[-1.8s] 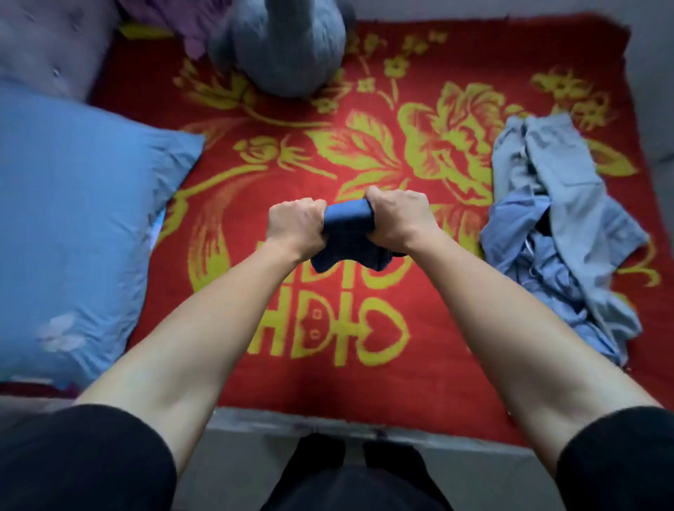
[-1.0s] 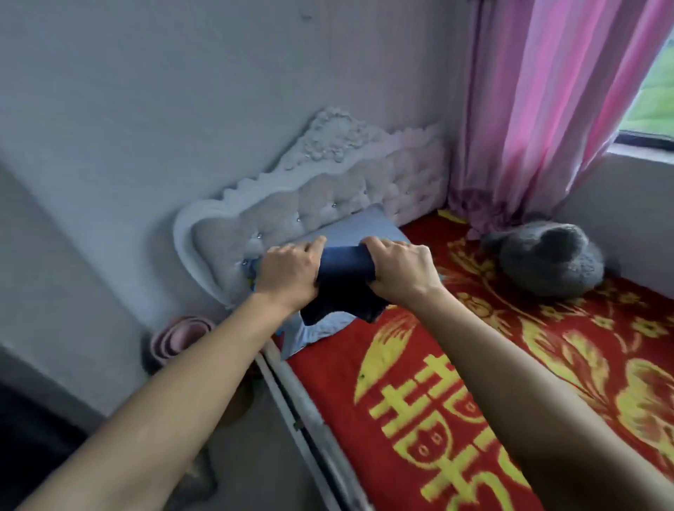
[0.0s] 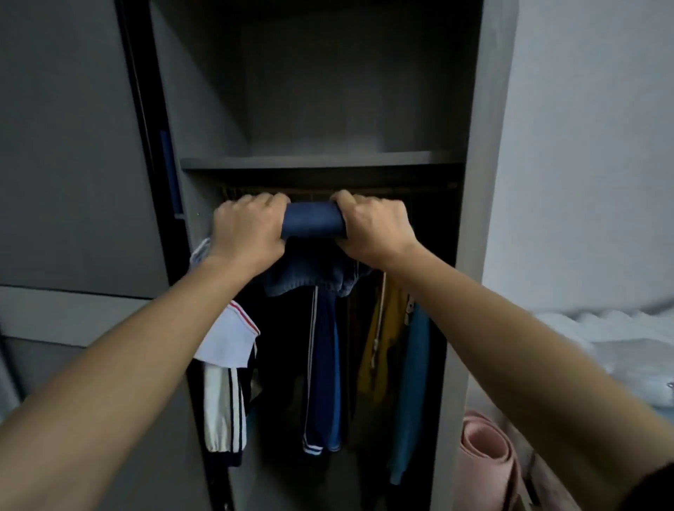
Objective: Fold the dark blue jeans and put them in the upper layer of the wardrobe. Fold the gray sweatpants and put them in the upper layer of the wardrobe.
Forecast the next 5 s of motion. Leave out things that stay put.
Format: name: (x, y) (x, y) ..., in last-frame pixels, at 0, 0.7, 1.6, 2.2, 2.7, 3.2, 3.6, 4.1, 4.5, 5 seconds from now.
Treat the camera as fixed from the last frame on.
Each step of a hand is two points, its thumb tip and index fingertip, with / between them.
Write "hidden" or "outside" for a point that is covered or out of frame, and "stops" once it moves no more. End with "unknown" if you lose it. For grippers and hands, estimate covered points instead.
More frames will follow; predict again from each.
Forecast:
dark blue jeans: (313, 244) (364, 98) (380, 137) (391, 137) (377, 137) (377, 137) hidden hidden hidden hidden
left hand: (277, 233)/(280, 211) (340, 85)/(341, 61) (367, 139)/(370, 125) (371, 150)/(380, 142) (353, 126)/(354, 117) (371, 226)/(372, 198) (572, 355)/(575, 293) unknown
right hand: (334, 235)/(337, 206) (386, 84)/(388, 56) (397, 132)/(397, 119) (415, 143)/(407, 145) (408, 124)/(415, 123) (437, 252)/(454, 216) outside unknown

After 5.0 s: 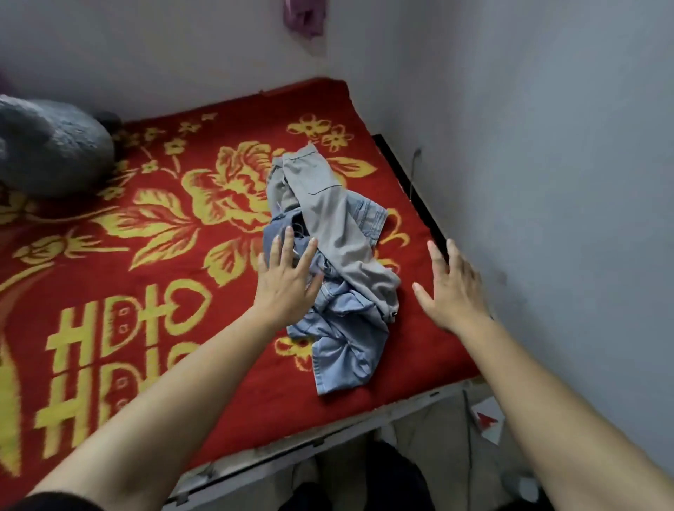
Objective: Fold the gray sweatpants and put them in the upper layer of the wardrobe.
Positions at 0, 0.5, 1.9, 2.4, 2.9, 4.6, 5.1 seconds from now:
gray sweatpants: (333, 224) (333, 224) (356, 288) (336, 292) (316, 315) (201, 184) outside
left hand: (321, 272)/(311, 237) (318, 346)/(299, 339) (345, 263)/(329, 255) (319, 311)/(321, 306) (264, 326)/(267, 334) outside unknown
right hand: (414, 284)/(435, 242) (365, 343)/(372, 330) (359, 328)/(362, 330) (353, 259)/(353, 269) (321, 319)/(324, 313) outside unknown

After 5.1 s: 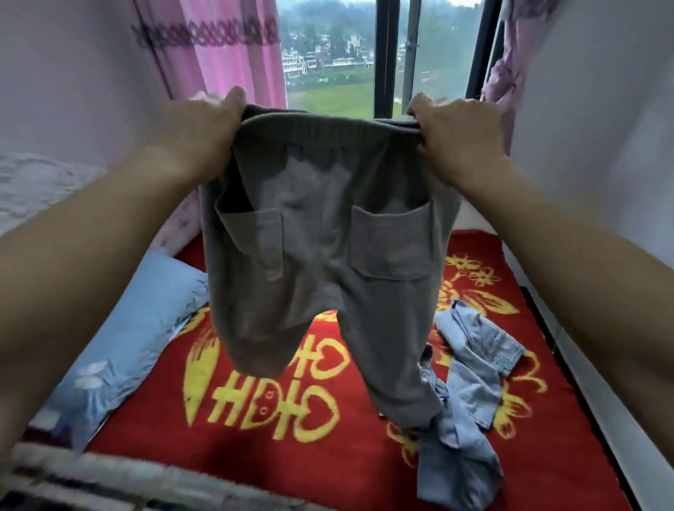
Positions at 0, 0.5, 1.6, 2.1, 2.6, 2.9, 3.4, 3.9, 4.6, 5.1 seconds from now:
gray sweatpants: (332, 253) (265, 303) (302, 188) (288, 198) (285, 319) (291, 347) (299, 398) (299, 404) (302, 377) (287, 372)
left hand: (218, 135)/(226, 106) (231, 234)/(221, 229) (250, 118)/(259, 112) (240, 178)/(247, 171) (229, 365)/(241, 364) (223, 421)/(231, 418) (232, 495)/(239, 486) (331, 468)/(323, 473) (289, 462)/(290, 459) (261, 446)/(260, 439)
right hand: (423, 126)/(427, 112) (322, 240)/(342, 230) (356, 117)/(353, 104) (339, 178)/(341, 165) (321, 371)/(320, 365) (317, 439)/(314, 423) outside/(320, 504) (362, 419)/(373, 420) (338, 383)/(338, 387) (308, 375)/(311, 377)

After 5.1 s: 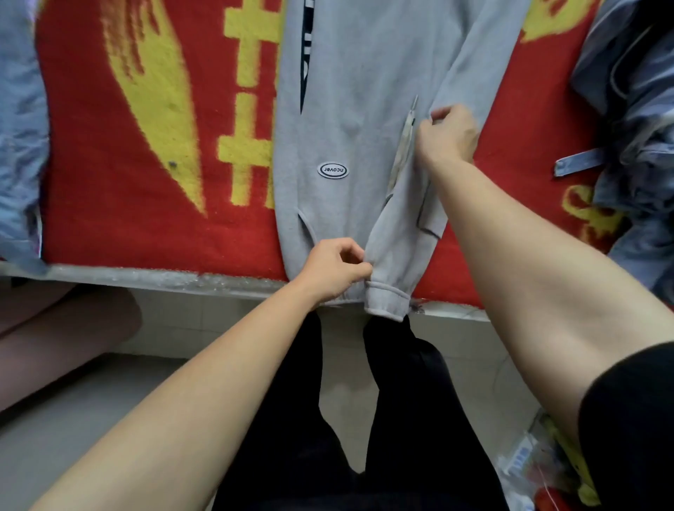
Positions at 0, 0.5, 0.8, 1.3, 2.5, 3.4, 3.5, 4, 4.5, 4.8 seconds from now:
gray sweatpants: (384, 116) (343, 125) (333, 136) (345, 159) (359, 100) (352, 49) (353, 40) (357, 8) (352, 49) (345, 96)
left hand: (365, 274)/(363, 268) (282, 266)/(269, 264) (280, 241)/(268, 242) (289, 230)/(278, 241) (330, 52)/(322, 55) outside outside outside outside (309, 12)/outside
right hand: (427, 117)/(427, 117) (282, 129)/(276, 116) (323, 135)/(325, 120) (368, 206)/(372, 216) outside outside outside outside outside (367, 71)/(394, 38)

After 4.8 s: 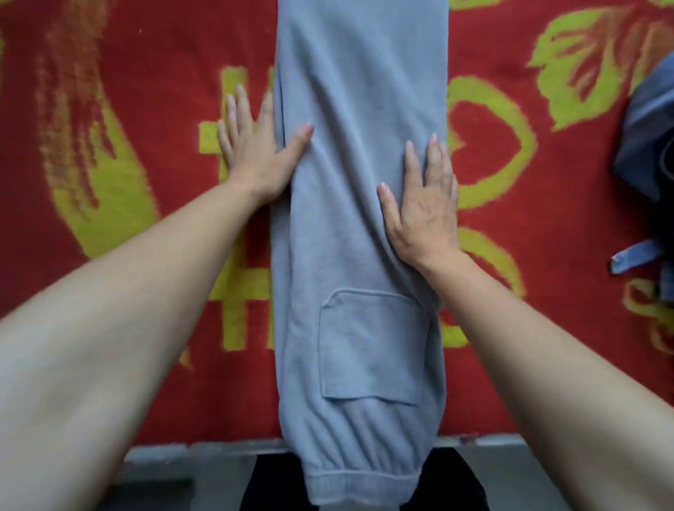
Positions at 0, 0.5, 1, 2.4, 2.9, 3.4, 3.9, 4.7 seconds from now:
gray sweatpants: (358, 216) (364, 273) (373, 378) (381, 346) (382, 346) (402, 410) (418, 434) (377, 260)
left hand: (308, 130)/(264, 98) (314, 427)/(291, 446) outside (385, 483)/(356, 387) (334, 468)/(352, 386) outside/(357, 504) (333, 480)/(333, 424) (304, 207)/(272, 210)
right hand: (385, 190)/(414, 149) (399, 426)/(423, 439) outside (426, 403)/(448, 362) (395, 505)/(405, 385) outside/(438, 486) (517, 500)/(489, 456) (452, 222)/(464, 208)

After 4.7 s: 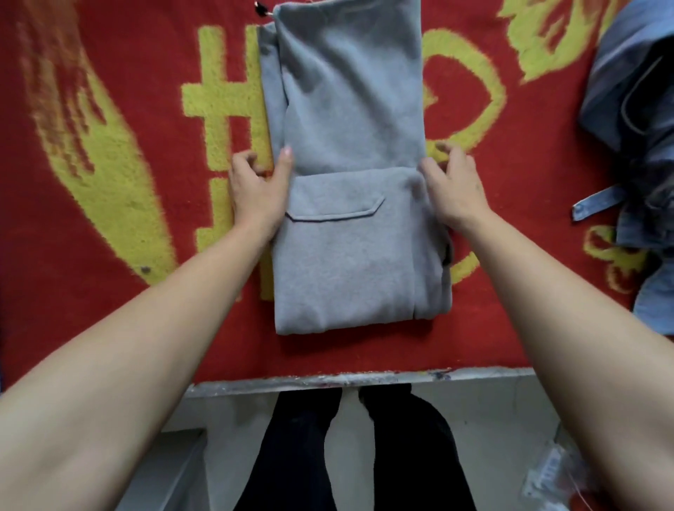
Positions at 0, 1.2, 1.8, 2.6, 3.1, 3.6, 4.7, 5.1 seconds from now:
gray sweatpants: (356, 200) (369, 201) (360, 265) (359, 268) (363, 325) hidden hidden hidden
left hand: (287, 151)/(259, 158) (299, 124)/(294, 92) (312, 348)/(315, 326) (328, 242)/(317, 167) (318, 302)/(324, 278) unknown
right hand: (422, 160)/(436, 149) (439, 84)/(432, 81) (416, 354)/(407, 315) (377, 244)/(371, 178) (388, 298)/(382, 266) unknown

